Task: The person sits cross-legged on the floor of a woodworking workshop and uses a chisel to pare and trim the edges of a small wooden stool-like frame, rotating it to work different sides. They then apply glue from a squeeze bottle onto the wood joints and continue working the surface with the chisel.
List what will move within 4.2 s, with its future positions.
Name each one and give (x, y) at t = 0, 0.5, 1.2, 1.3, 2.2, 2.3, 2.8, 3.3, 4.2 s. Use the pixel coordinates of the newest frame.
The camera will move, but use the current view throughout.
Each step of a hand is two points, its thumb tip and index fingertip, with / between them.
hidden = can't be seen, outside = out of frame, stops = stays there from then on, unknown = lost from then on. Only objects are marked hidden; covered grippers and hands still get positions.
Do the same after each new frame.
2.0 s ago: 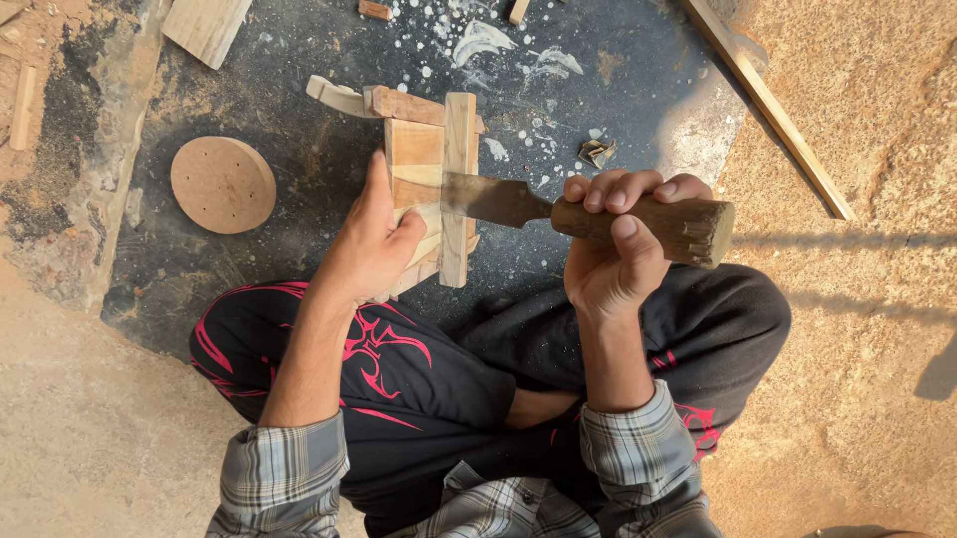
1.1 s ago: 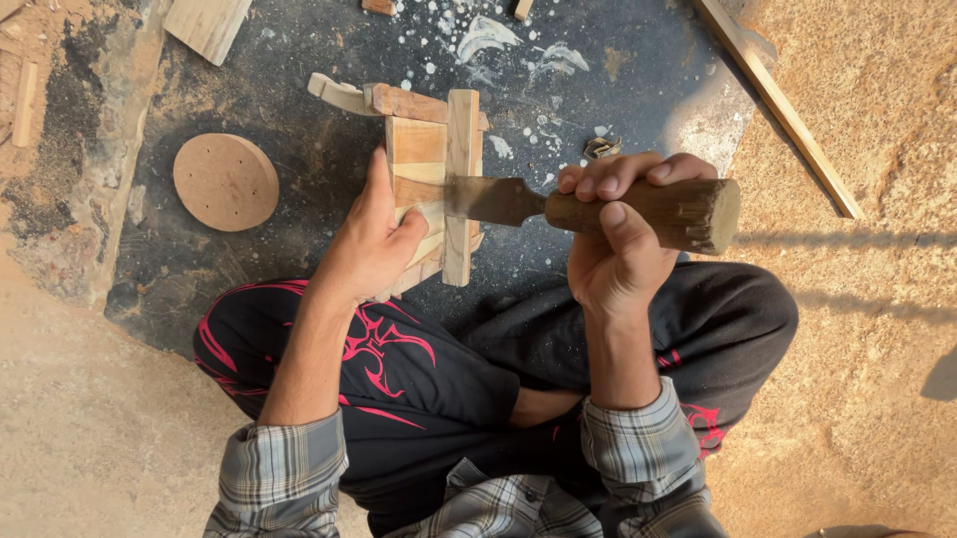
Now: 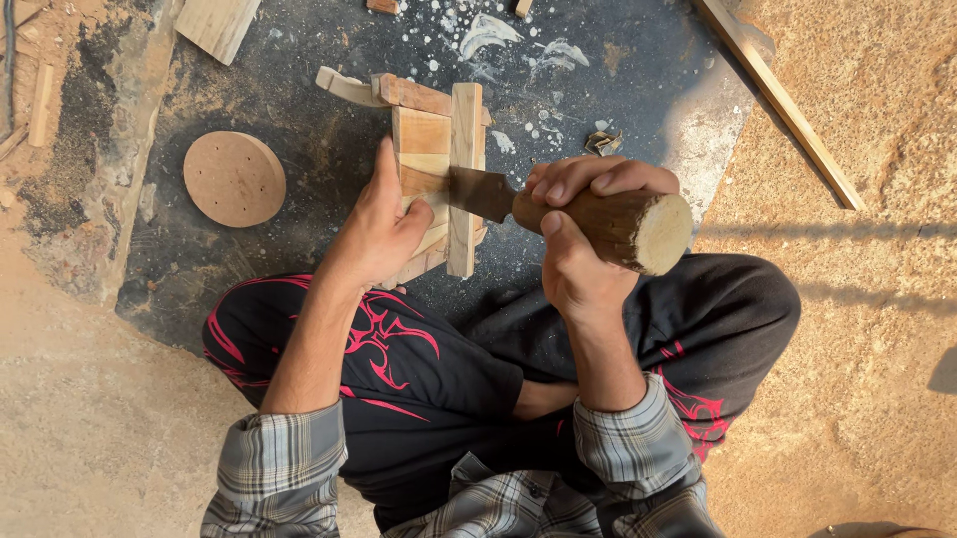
small wooden frame with curved ribs: (434, 176) (433, 175) (433, 195) (432, 199) (425, 194) (423, 194) (421, 212) (417, 217) (357, 210)
wood-handled chisel: (553, 214) (593, 208) (664, 223) (679, 216) (638, 294) (637, 307) (591, 377) (564, 378) (521, 303)
left hand: (422, 203)/(385, 136) (421, 201)/(388, 136) (418, 221)/(405, 158) (417, 260)/(394, 177) (398, 236)/(364, 188) (394, 238)/(359, 189) (392, 249)/(359, 198) (403, 266)/(357, 203) (356, 286)/(312, 225)
right hand: (540, 214)/(598, 196) (636, 215)/(676, 186) (667, 243)/(722, 217) (715, 261)/(772, 233) (742, 335)/(742, 296) (744, 330)/(740, 301) (610, 417)/(656, 394) (566, 407)/(567, 360) (513, 339)/(535, 293)

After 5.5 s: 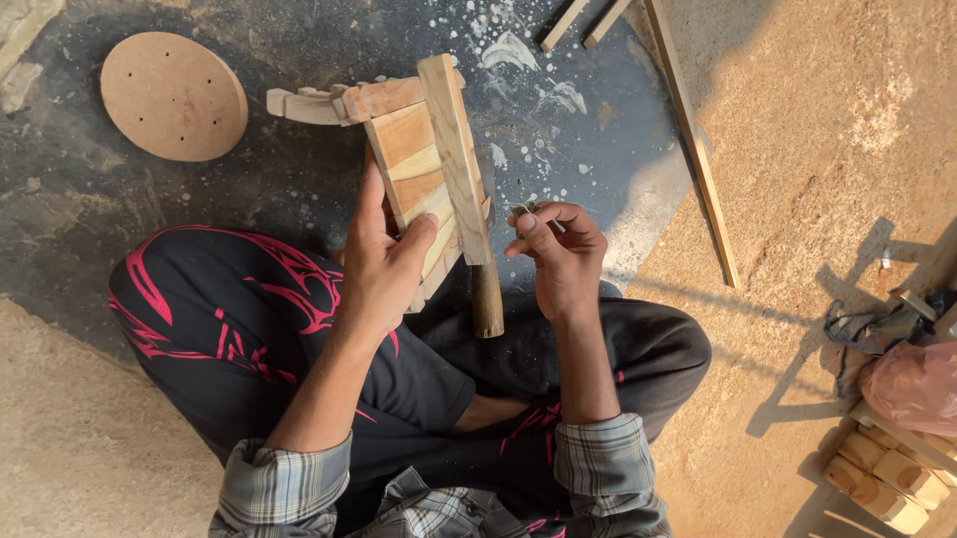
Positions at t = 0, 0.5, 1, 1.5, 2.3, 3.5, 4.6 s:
small wooden frame with curved ribs: (423, 172) (441, 113) (457, 57) (463, 63) (482, 79) stops
crumpled sandpaper scrap: (528, 214) (475, 166) hidden hidden hidden hidden hidden
left hand: (427, 221)/(386, 145) (431, 154)/(408, 70) (468, 125)/(468, 46) (461, 137)/(456, 38) (467, 145)/(467, 40) (457, 153)/(459, 47) (472, 140)/(471, 35)
right hand: (525, 216)/(529, 218) (464, 183)/(463, 159) (475, 177)/(484, 163) (463, 166)/(471, 160) (483, 135)/(494, 135) (484, 140)/(491, 122) (498, 121)/(502, 99)

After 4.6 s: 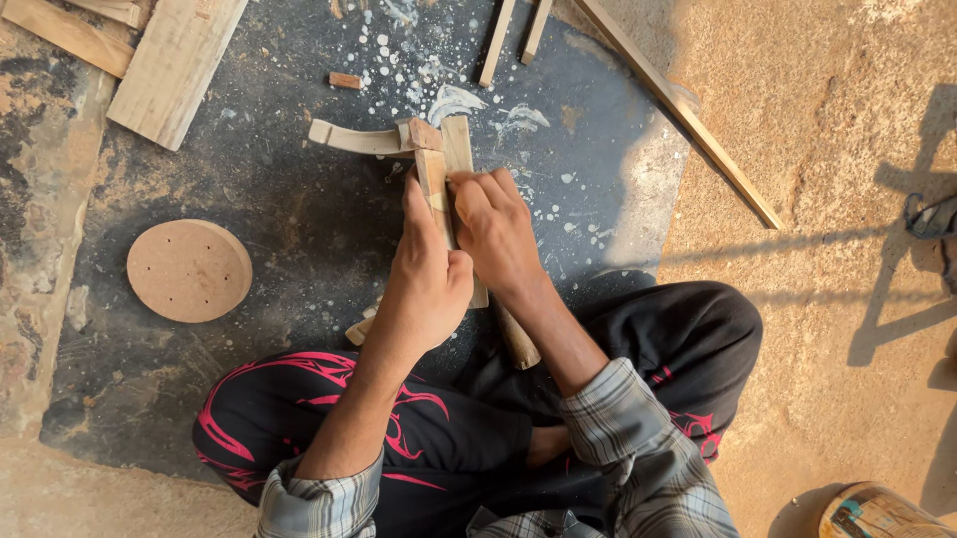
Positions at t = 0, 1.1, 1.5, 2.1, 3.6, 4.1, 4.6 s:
small wooden frame with curved ribs: (437, 202) (429, 211) (437, 205) (440, 206) (434, 198) (439, 193) (450, 162)
crumpled sandpaper scrap: hidden (478, 266) hidden hidden hidden hidden (586, 297)
left hand: (446, 254)/(408, 171) (457, 237)/(422, 157) (449, 244)/(414, 167) (452, 244)/(412, 172) (455, 244)/(412, 167) (458, 243)/(416, 168) (470, 265)/(451, 228)
right hand: (466, 215)/(461, 201) (484, 280)/(490, 256) (468, 264)/(468, 237) (489, 294)/(472, 260) (469, 208)/(466, 189) (479, 241)/(469, 223) (588, 302)/(589, 285)

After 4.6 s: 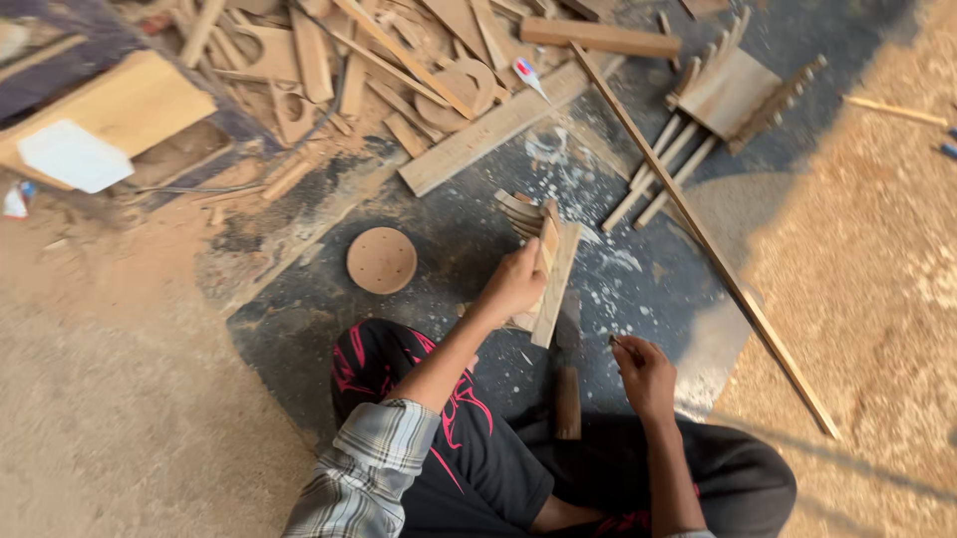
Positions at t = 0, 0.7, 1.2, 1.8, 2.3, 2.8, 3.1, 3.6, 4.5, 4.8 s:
small wooden frame with curved ribs: (546, 266) (536, 236) (545, 245) (556, 276) (553, 295) (555, 294) (555, 294) (555, 294) (553, 298) (549, 303)
wood-handled chisel: (567, 371) (577, 377) (653, 358) (654, 350) (627, 415) (617, 429) (618, 415) (622, 349) (630, 350) (630, 372)
crumpled sandpaper scrap: (613, 342) (648, 373) hidden hidden hidden hidden hidden hidden hidden hidden
left hand: (544, 261)/(541, 239) (523, 290)/(514, 249) (588, 333)/(587, 295) (564, 388)/(605, 361) (542, 440)/(551, 418) outside/(592, 492) (583, 524)/(553, 446) (581, 418)/(586, 391) (539, 321)/(475, 274) (536, 351)/(513, 332)
right hand: (613, 343)/(617, 335) (545, 403)/(570, 370) (585, 352)/(606, 326) (597, 350)/(605, 324) (602, 398)/(609, 384) (590, 421)/(599, 404) (587, 402)/(602, 386) (580, 325)/(592, 323) (612, 327)/(605, 325) (625, 365)/(614, 364)

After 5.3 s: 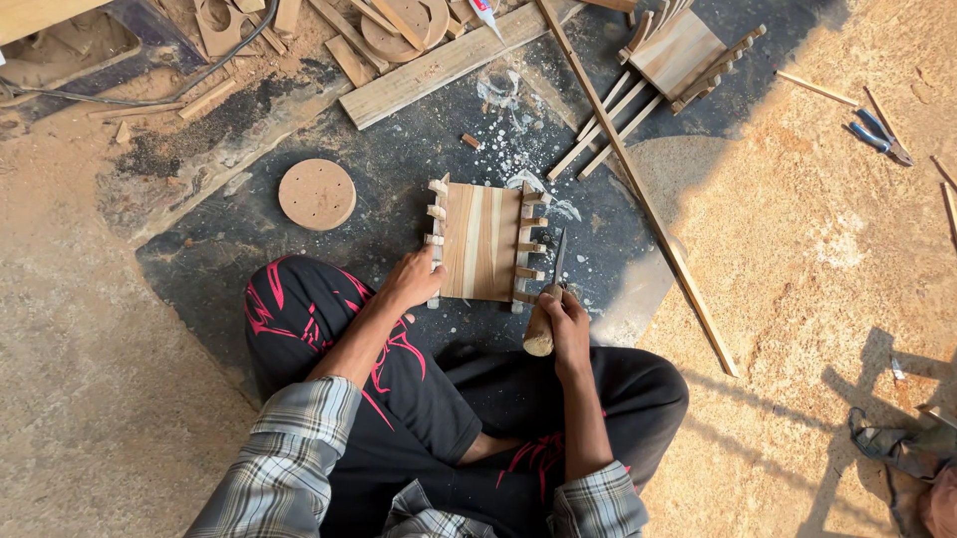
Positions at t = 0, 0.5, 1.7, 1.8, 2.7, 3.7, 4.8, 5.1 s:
small wooden frame with curved ribs: (483, 242) (506, 240) stops
wood-handled chisel: (550, 299) (570, 281) (596, 295) (595, 287) (580, 287) (629, 294) (453, 51) (453, 51)
left hand: (451, 260)/(439, 246) (479, 272)/(460, 234) (463, 280)/(449, 240) (455, 277)/(445, 233) (460, 266)/(451, 211) (532, 428)/(520, 365) (467, 153)/(457, 151) (463, 152)/(452, 153)
right hand: (547, 295)/(540, 294) (569, 285)/(583, 273) (591, 300)/(599, 288) (587, 298)/(594, 287) (575, 301)/(565, 292) (611, 303)/(609, 291) (572, 113)/(581, 100) (479, 1)/outside

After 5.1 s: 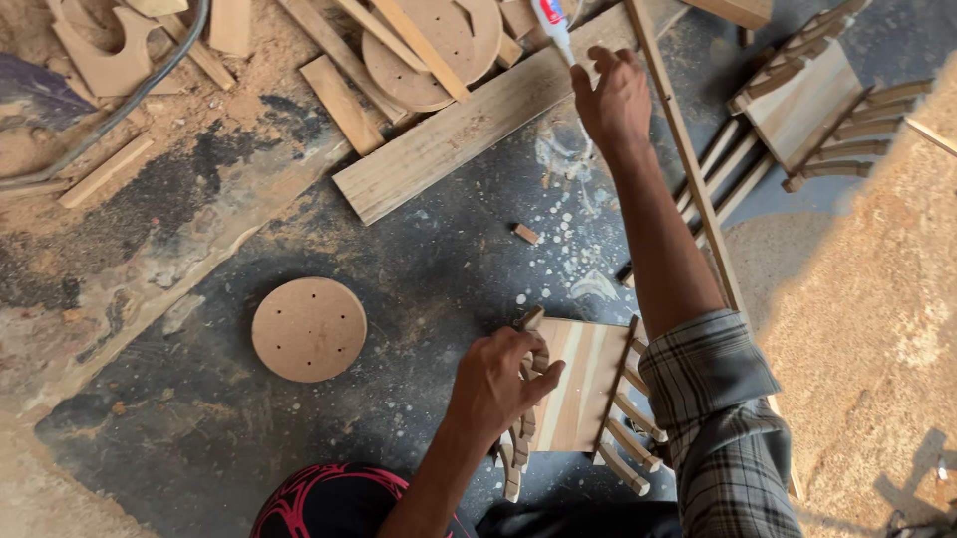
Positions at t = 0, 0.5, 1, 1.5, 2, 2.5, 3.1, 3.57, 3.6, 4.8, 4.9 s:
white glue bottle with red label: (552, 18) (549, 25) (526, 323) (477, 314) (507, 321) (422, 335) (402, 328) (423, 321) (430, 324) (516, 386) (516, 385)
left hand: (559, 367)/(537, 354) (551, 333)/(517, 290) (528, 346)/(506, 327) (480, 321)/(468, 310) (507, 326)/(488, 310) (397, 343)/(395, 312) (370, 341)/(372, 309) (423, 386)/(424, 360) (429, 393)/(432, 367) (543, 454)/(539, 427) (542, 453)/(537, 428)
right hand: (575, 68)/(591, 49) (558, 33)/(568, 37) (548, 349)/(547, 308) (573, 109)/(583, 93) (428, 159)/(434, 126) (272, 111)/(287, 95) (261, 87)/(273, 89) (713, 438)/(718, 430) (744, 477)/(748, 467) (568, 482)/(570, 471) (565, 486)/(569, 478)

